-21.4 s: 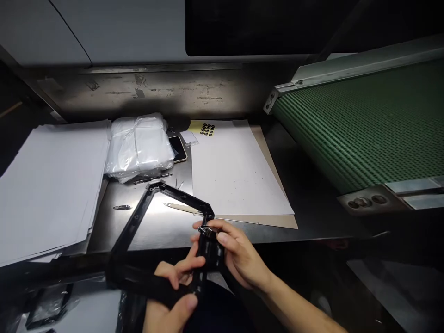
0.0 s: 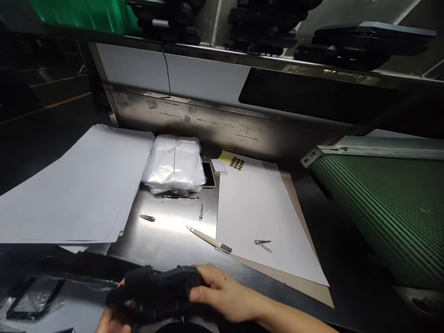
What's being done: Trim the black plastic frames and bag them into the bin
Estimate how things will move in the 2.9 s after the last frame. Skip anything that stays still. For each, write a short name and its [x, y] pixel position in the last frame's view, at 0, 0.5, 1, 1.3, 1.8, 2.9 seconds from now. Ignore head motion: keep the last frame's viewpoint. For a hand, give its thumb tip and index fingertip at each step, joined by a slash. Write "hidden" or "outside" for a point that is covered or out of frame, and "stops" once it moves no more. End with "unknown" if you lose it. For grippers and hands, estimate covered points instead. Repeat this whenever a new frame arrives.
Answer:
black plastic frame: [161, 294] [145, 292] [130, 291] [121, 290] outside outside
clear plastic bag: hidden [162, 173] [136, 188] [124, 252] [97, 330] outside
right hand: [187, 297]/[192, 305] [159, 175]/[159, 173] [140, 200]/[143, 206] [148, 237]/[159, 247] [73, 331]/outside outside

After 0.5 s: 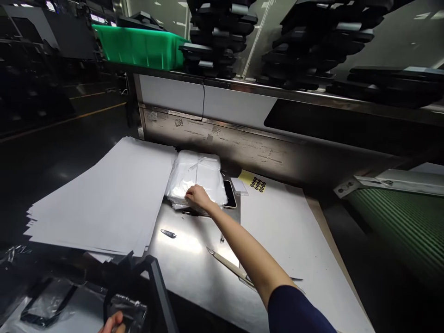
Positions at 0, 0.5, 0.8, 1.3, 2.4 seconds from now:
black plastic frame: [182, 322] [165, 317] [154, 313] outside outside
clear plastic bag: [186, 188] [170, 205] [166, 274] outside outside
right hand: [183, 190]/[182, 187] [174, 218]/[176, 223] [192, 262]/[199, 273] outside outside

